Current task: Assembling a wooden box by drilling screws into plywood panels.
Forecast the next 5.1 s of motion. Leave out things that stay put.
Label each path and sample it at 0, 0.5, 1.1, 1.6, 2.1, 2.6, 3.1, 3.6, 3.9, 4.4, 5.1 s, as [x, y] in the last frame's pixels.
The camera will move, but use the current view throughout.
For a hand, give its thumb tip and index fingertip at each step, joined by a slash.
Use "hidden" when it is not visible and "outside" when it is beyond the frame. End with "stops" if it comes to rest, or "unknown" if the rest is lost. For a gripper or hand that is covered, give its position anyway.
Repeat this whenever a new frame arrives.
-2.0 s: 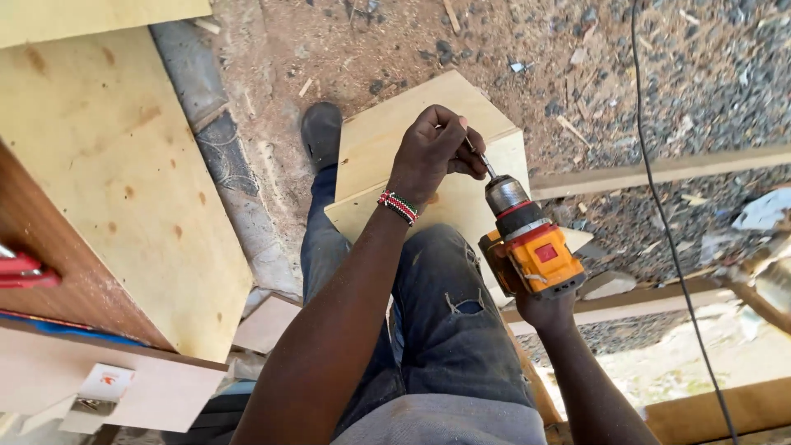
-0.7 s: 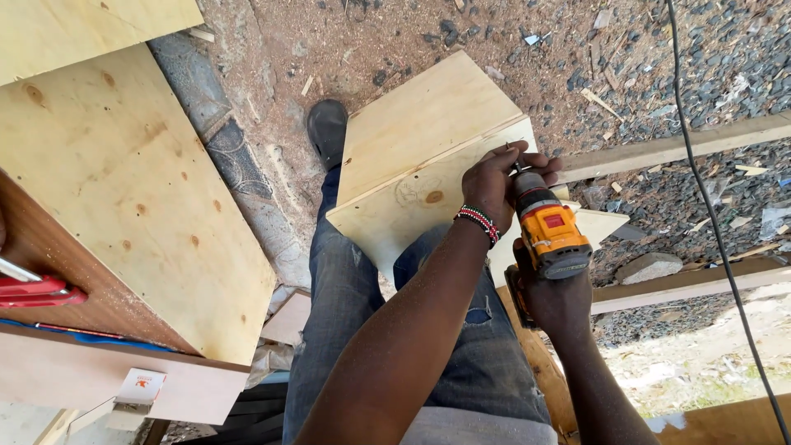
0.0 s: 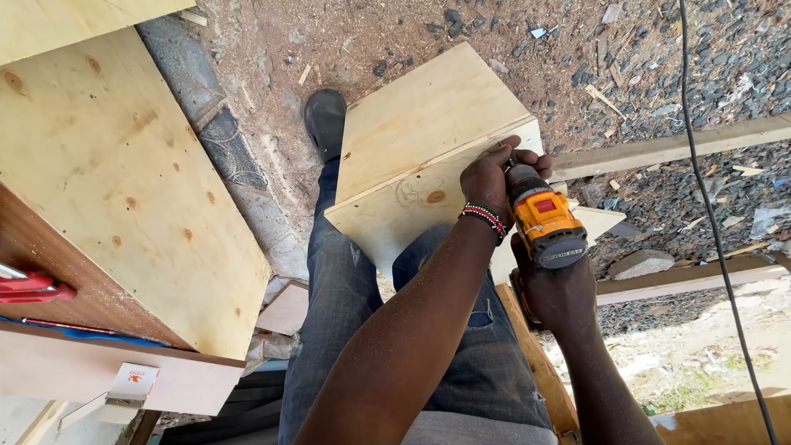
orange cordless drill: [544, 222] [546, 226] [547, 228] [555, 227] [549, 224] [540, 221] [546, 218] [526, 211] [559, 206] [571, 17] [574, 10]
joined plywood box panels: [435, 177] [435, 177] [435, 177] [435, 177] [435, 177] [435, 177] [435, 177] [429, 159] [433, 156] [438, 154] [433, 160]
small dark screw: [510, 159] hidden hidden hidden hidden hidden [511, 141] [482, 141] stops
left hand: [503, 145]/[513, 139] [507, 150]/[517, 143] [510, 148]/[519, 143] [517, 149]/[523, 145] [516, 144]/[520, 139] [508, 143]/[511, 145] [490, 128]/[515, 150] [486, 145]/[494, 111] [483, 150]/[487, 113] [488, 148]/[494, 114] [485, 151]/[489, 119]
right hand: [518, 255]/[534, 231] [524, 251]/[534, 251] [563, 258]/[571, 257] [584, 269]/[592, 267] [581, 267]/[589, 265] [579, 267]/[587, 265] [525, 249]/[534, 247] [513, 237]/[522, 236] [529, 242]/[535, 214] [523, 30]/outside [531, 23]/[532, 0]

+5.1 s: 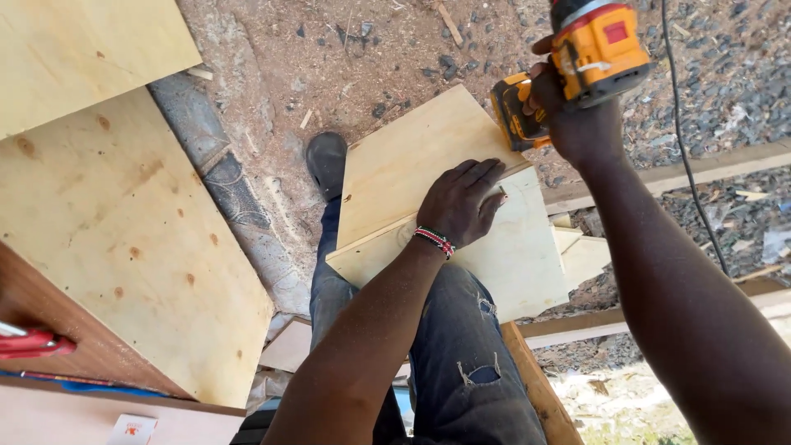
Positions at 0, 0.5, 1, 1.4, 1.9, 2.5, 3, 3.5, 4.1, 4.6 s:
orange cordless drill: [581, 62] [551, 74] [584, 84] [545, 72] [575, 69] [549, 69] [525, 62] [491, 70] [470, 84] [570, 86]
joined plywood box panels: [449, 210] [442, 210] [437, 213] [440, 211] [438, 208] [437, 218] [436, 215] [437, 212] [436, 218] [432, 217]
left hand: [500, 195]/[502, 165] [493, 198]/[492, 166] [495, 185]/[489, 148] [492, 199]/[494, 150] [488, 188]/[489, 148] [489, 201]/[493, 158] [485, 202]/[490, 160] [486, 203]/[489, 164] [484, 208]/[488, 166] [477, 208]/[482, 165]
right hand: [539, 76]/[538, 54] [513, 85]/[515, 61] [538, 76]/[555, 50] [500, 76]/[516, 44] [535, 61]/[552, 40] [511, 75]/[518, 42] [503, 75]/[500, 52] [476, 67]/[484, 65] [471, 56]/[471, 56] [535, 76]/[551, 60]

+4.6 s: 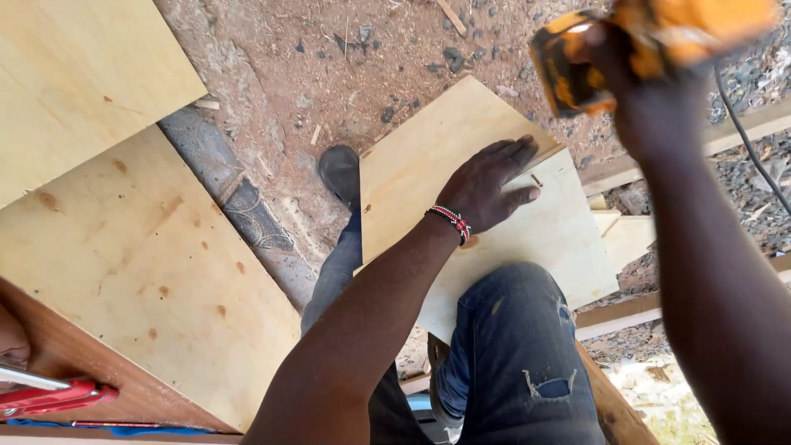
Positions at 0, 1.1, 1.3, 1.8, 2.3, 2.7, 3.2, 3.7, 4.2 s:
orange cordless drill: [643, 43] [591, 262] [609, 268] [601, 263] [580, 251] [575, 253] [572, 250] [563, 241] [551, 244]
right hand: [598, 38]/[616, 16] [579, 291]/[584, 275] [582, 299]/[587, 282] [574, 298]/[581, 278] [569, 291]/[578, 268] [580, 296]/[579, 282] [577, 292]/[578, 273] [557, 273]/[567, 264] [561, 280]/[565, 256]

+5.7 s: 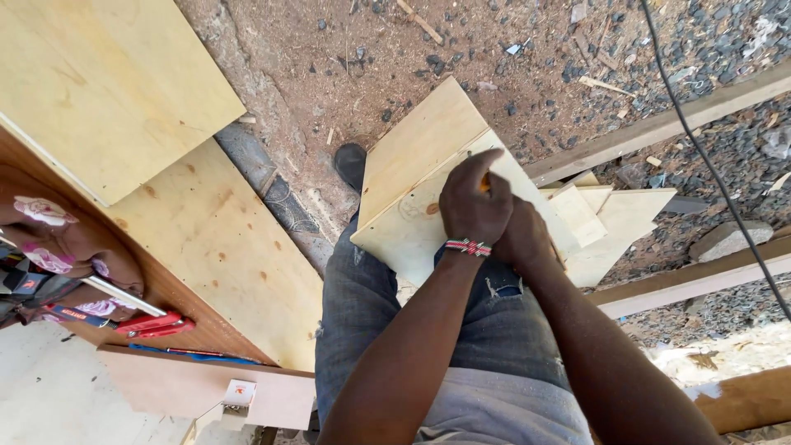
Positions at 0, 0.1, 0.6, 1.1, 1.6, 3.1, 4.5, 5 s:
orange cordless drill: [492, 198] [506, 213] [506, 217] [507, 219] [506, 212] [501, 188] [656, 364] [645, 358]
joined plywood box panels: [445, 198] [445, 198] [445, 198] [445, 198] [445, 198] [493, 185] [541, 229] [541, 229]
left hand: [493, 175]/[504, 151] [490, 179]/[506, 169] [490, 174]/[503, 178] [486, 172]/[500, 176] [486, 164]/[499, 169] [367, 221]/[363, 193] [471, 210]/[467, 203] [535, 201]/[527, 192]
right hand: [489, 221]/[497, 214] [483, 220]/[494, 212] [487, 217]/[493, 210] [482, 221]/[492, 212] [487, 208]/[492, 207] [503, 207]/[503, 225] outside/[772, 430] [660, 431]/[700, 440]

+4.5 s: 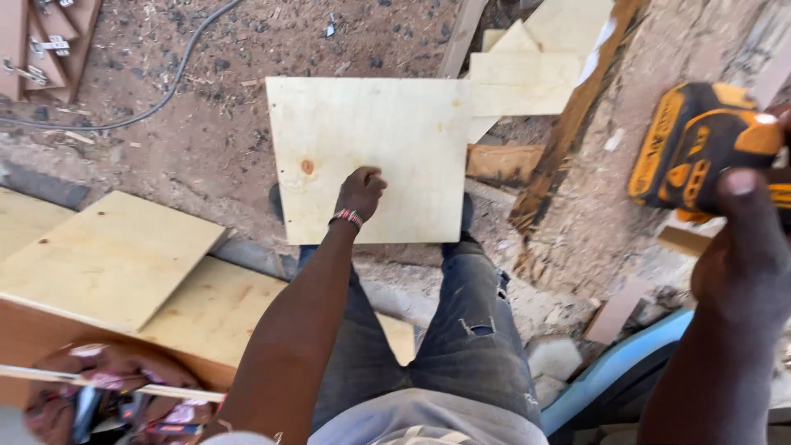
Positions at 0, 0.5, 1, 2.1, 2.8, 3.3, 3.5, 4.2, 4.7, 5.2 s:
orange cordless drill: [723, 148] [731, 150] [718, 192] hidden hidden hidden hidden hidden hidden hidden
joined plywood box panels: [371, 161] [371, 161] [380, 128] [356, 172] [330, 197] [352, 201] [358, 190] [346, 201] [336, 162] [343, 177]
single plywood panel: hidden hidden hidden [365, 65] [223, 194] [305, 252] [315, 253] [292, 222] [281, 120] [302, 120]
left hand: [376, 180]/[381, 175] [410, 128]/[413, 124] [488, 80]/[471, 67] [311, 75]/[325, 84] [256, 194]/[256, 181] [289, 264]/[303, 266] [301, 276]/[300, 277] [303, 286]/[315, 273] [308, 192]/[317, 183] [328, 201]/[338, 191]
right hand: [747, 178]/[765, 124] [725, 238]/[736, 214] unknown

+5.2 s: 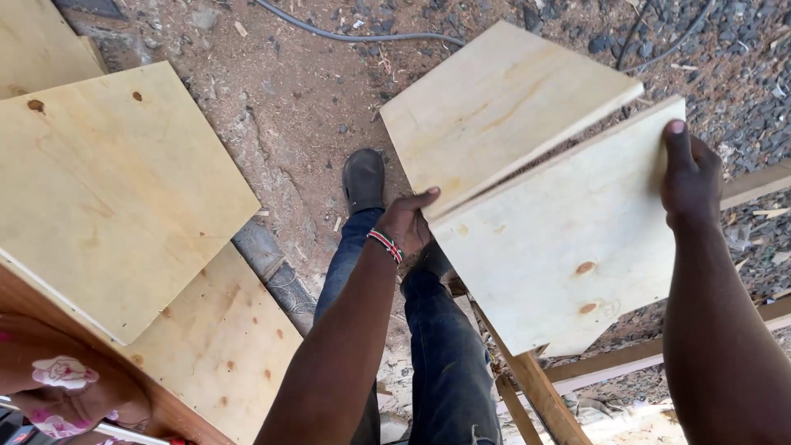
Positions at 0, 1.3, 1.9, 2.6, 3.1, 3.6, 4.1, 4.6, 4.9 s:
joined plywood box panels: [569, 235] [550, 257] [542, 262] [534, 253] [532, 249] [534, 247] [526, 247] [524, 240] [525, 234]
single plywood panel: [501, 111] [472, 161] [482, 160] [472, 166] [471, 156] [468, 154] [466, 156] [471, 142] [469, 138]
left hand: [432, 198]/[443, 196] [414, 248]/[415, 232] [415, 242]/[423, 233] [397, 263]/[397, 237] [399, 251]/[397, 228] [400, 248]/[396, 234] [394, 241]/[396, 226] [395, 230]/[399, 216] [397, 228]/[397, 214]
right hand: [676, 125]/[659, 147] [602, 130]/[577, 122] [605, 122]/[586, 118] [595, 108]/[596, 120] [595, 117]/[617, 114] [590, 116]/[611, 115] [614, 116]/[603, 110] [582, 149]/[616, 125] [579, 103]/[619, 81]

